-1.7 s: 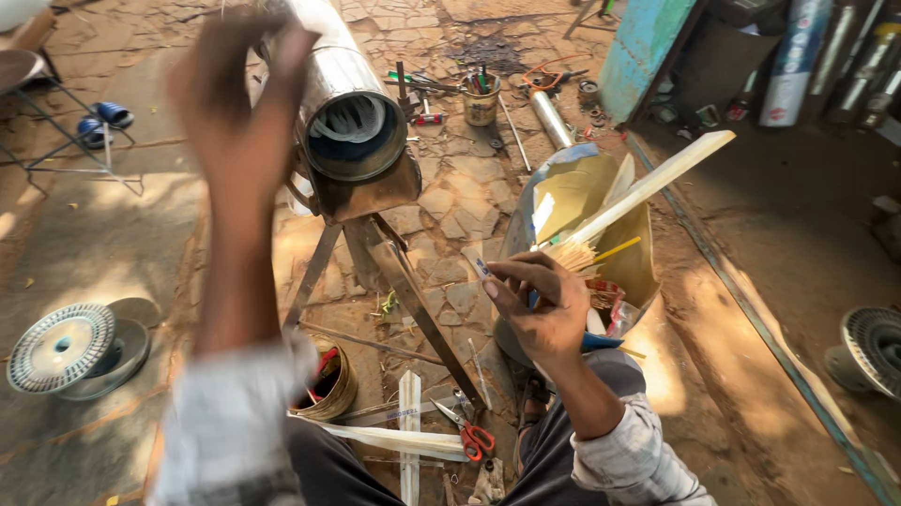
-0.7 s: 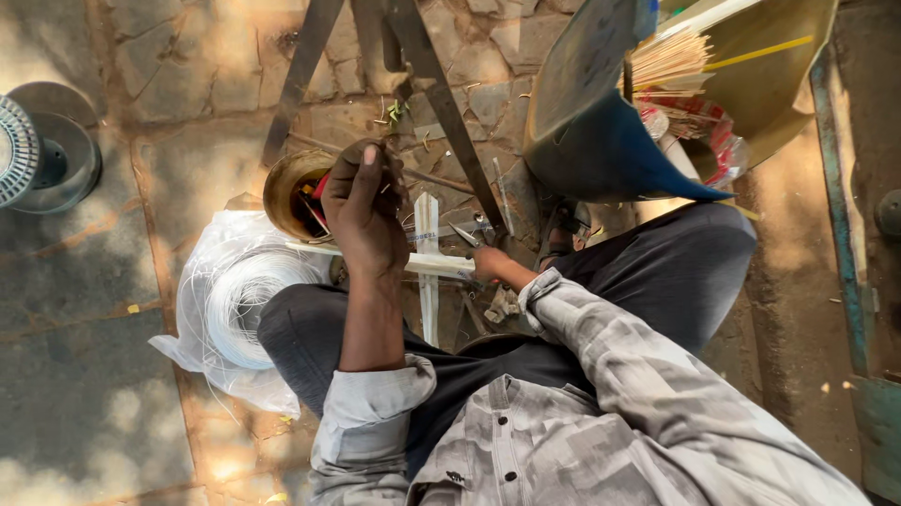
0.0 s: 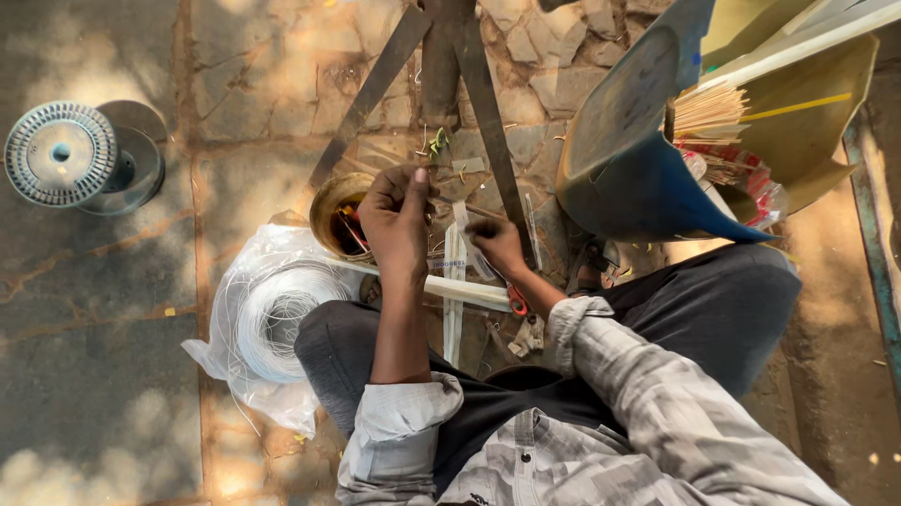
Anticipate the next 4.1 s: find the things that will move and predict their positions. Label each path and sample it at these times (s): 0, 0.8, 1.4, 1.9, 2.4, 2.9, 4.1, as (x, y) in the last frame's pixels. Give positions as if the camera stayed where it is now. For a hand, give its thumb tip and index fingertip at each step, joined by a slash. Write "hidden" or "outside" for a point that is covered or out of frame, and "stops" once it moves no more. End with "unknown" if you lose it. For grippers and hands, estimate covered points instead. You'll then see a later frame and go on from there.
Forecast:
clear plastic strip with printed lettering: (472, 259) (553, 223) (560, 226) (554, 230) (552, 235) (559, 230) (728, 183)
left hand: (419, 173)/(421, 172) (509, 195)/(508, 191) (513, 197)/(505, 177) (512, 198)/(516, 196) (509, 193)/(513, 195) (513, 191)/(517, 188) (476, 171)/(489, 167)
right hand: (465, 233)/(462, 223) (533, 207)/(526, 192) (535, 204)/(530, 187) (532, 203)/(526, 201) (530, 198)/(525, 197) (542, 200)/(540, 193) (670, 12)/outside

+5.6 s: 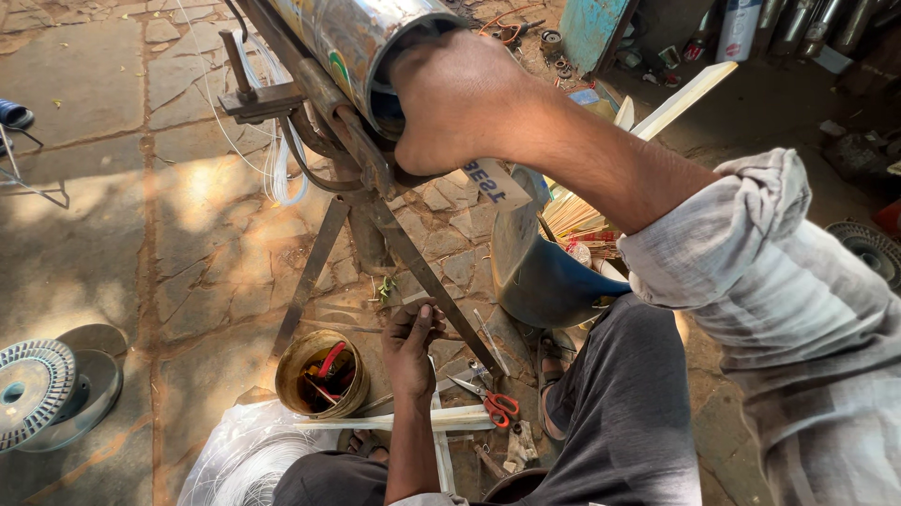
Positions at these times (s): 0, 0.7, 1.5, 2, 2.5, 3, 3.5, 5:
clear plastic strip with printed lettering: (487, 180) (424, 104) (411, 81) (415, 80) (419, 79) (423, 78) (488, 283) (416, 64)
left hand: (426, 309)/(433, 304) (429, 308)/(435, 301) (433, 305)/(439, 300) (433, 304)/(439, 298) (431, 304)/(437, 298) (432, 304)/(438, 298) (433, 310)/(443, 302) (396, 314)/(414, 313)
right hand: (426, 148)/(433, 107) (420, 149)/(438, 105) (428, 108)/(452, 103) (424, 118)/(441, 96) (431, 129)/(456, 103) (432, 110)/(447, 97) (527, 308)/(525, 291) (417, 79)/(426, 75)

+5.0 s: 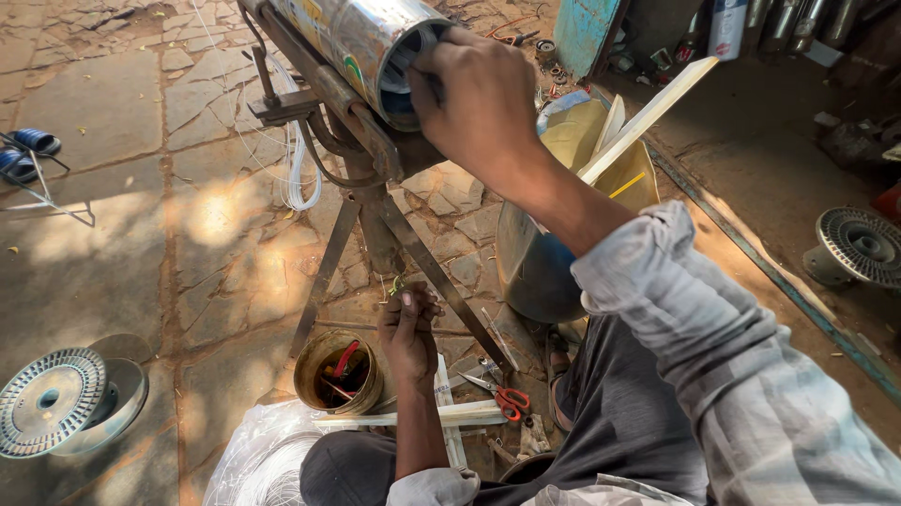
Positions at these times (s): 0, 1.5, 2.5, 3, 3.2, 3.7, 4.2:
clear plastic strip with printed lettering: (415, 63) hidden (409, 73) (410, 68) (414, 67) (418, 83) hidden
left hand: (406, 296)/(422, 295) (416, 295)/(425, 289) (420, 296)/(430, 291) stops
right hand: (417, 76)/(424, 73) (430, 108)/(428, 89) (420, 93)/(446, 101) (414, 102)/(435, 102) (422, 96)/(447, 106) (424, 103)/(454, 105) (439, 108)/(435, 101)

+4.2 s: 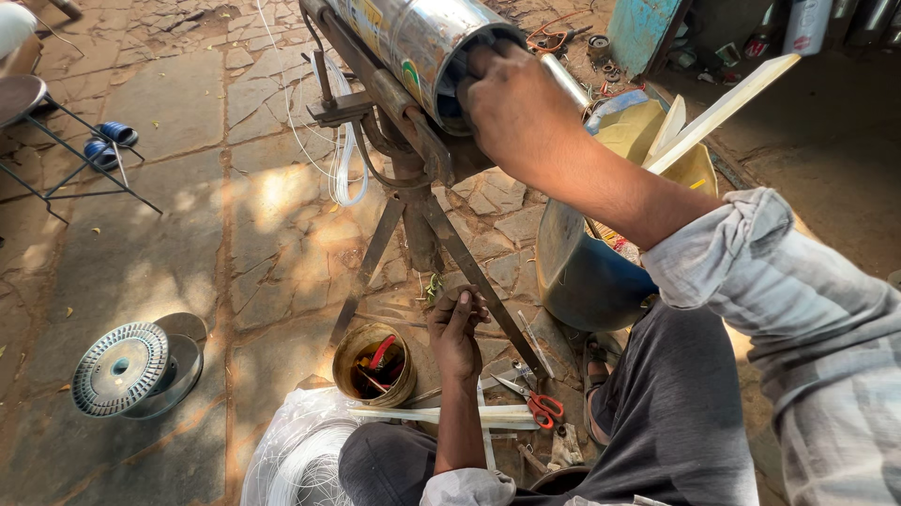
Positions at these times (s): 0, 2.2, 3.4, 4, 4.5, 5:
left hand: (464, 295)/(474, 291) (478, 291)/(481, 284) (438, 306)/(443, 306) (448, 301)/(452, 299) (407, 323)/(413, 320) (310, 356)/(320, 345)
right hand: (491, 111)/(487, 104) (497, 99)/(510, 104) (499, 309)/(496, 304) (453, 191)/(453, 173) (538, 268)/(514, 259) (498, 439)/(483, 423)

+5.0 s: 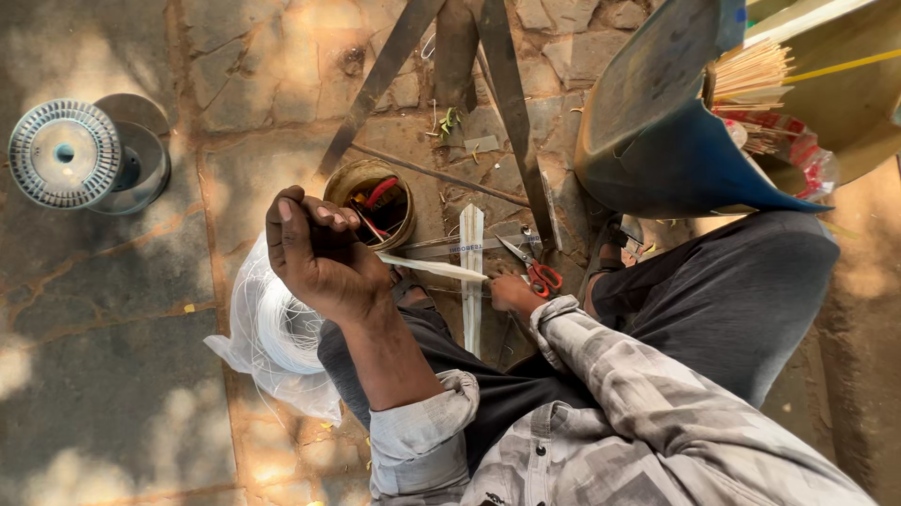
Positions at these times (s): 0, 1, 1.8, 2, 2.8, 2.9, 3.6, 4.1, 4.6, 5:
long white insulation strip: (422, 266) (683, 245) (594, 279) (576, 262) (707, 156) (770, 122) outside outside outside outside
short white insulation strip: (472, 281) (472, 281) (472, 281) (472, 281) (472, 281) (472, 281) (472, 281) (472, 281) (470, 280) (487, 264)
left hand: (282, 208)/(297, 193) (703, 88)/outside outside outside outside outside outside (419, 181)/(429, 183) (342, 215)/(361, 212) (369, 172)/(380, 177)
right hand: (493, 303)/(480, 283) (597, 208)/(576, 189) (585, 215)/(573, 191) (584, 216)/(571, 191) (581, 211)/(565, 187) (578, 218)/(567, 187) (557, 201)/(547, 181) (523, 300)/(514, 280) (469, 297)/(462, 282) (505, 232)/(477, 232)

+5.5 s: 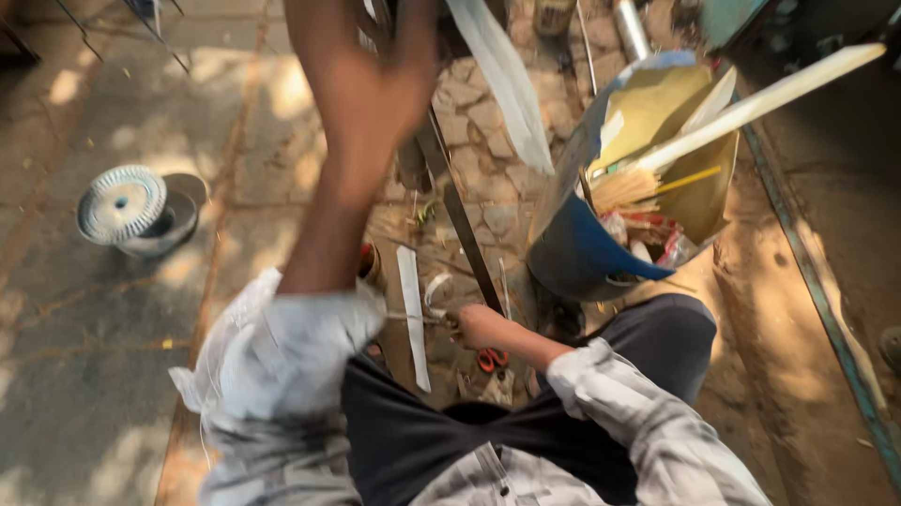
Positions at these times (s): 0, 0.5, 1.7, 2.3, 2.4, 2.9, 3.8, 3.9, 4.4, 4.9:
steel cylindrical motor housing: hidden outside outside outside outside outside outside outside outside (434, 4)
clear plastic strip with printed lettering: (420, 319) (405, 311) hidden (399, 305) (402, 305) (411, 308) (409, 309) (420, 309) stops
short white insulation strip: (414, 318) (412, 314) (420, 295) (445, 314) (436, 325) (428, 333) (421, 336) (422, 339) (420, 340) (428, 323)
right hand: (450, 341)/(449, 328) (422, 379)/(388, 360) (422, 286)/(416, 271) (458, 311)/(456, 302) (448, 322)/(448, 314) (438, 330)/(435, 324) (441, 336)/(431, 326) (441, 341)/(430, 330) (441, 345)/(432, 331) (444, 323)/(439, 316)

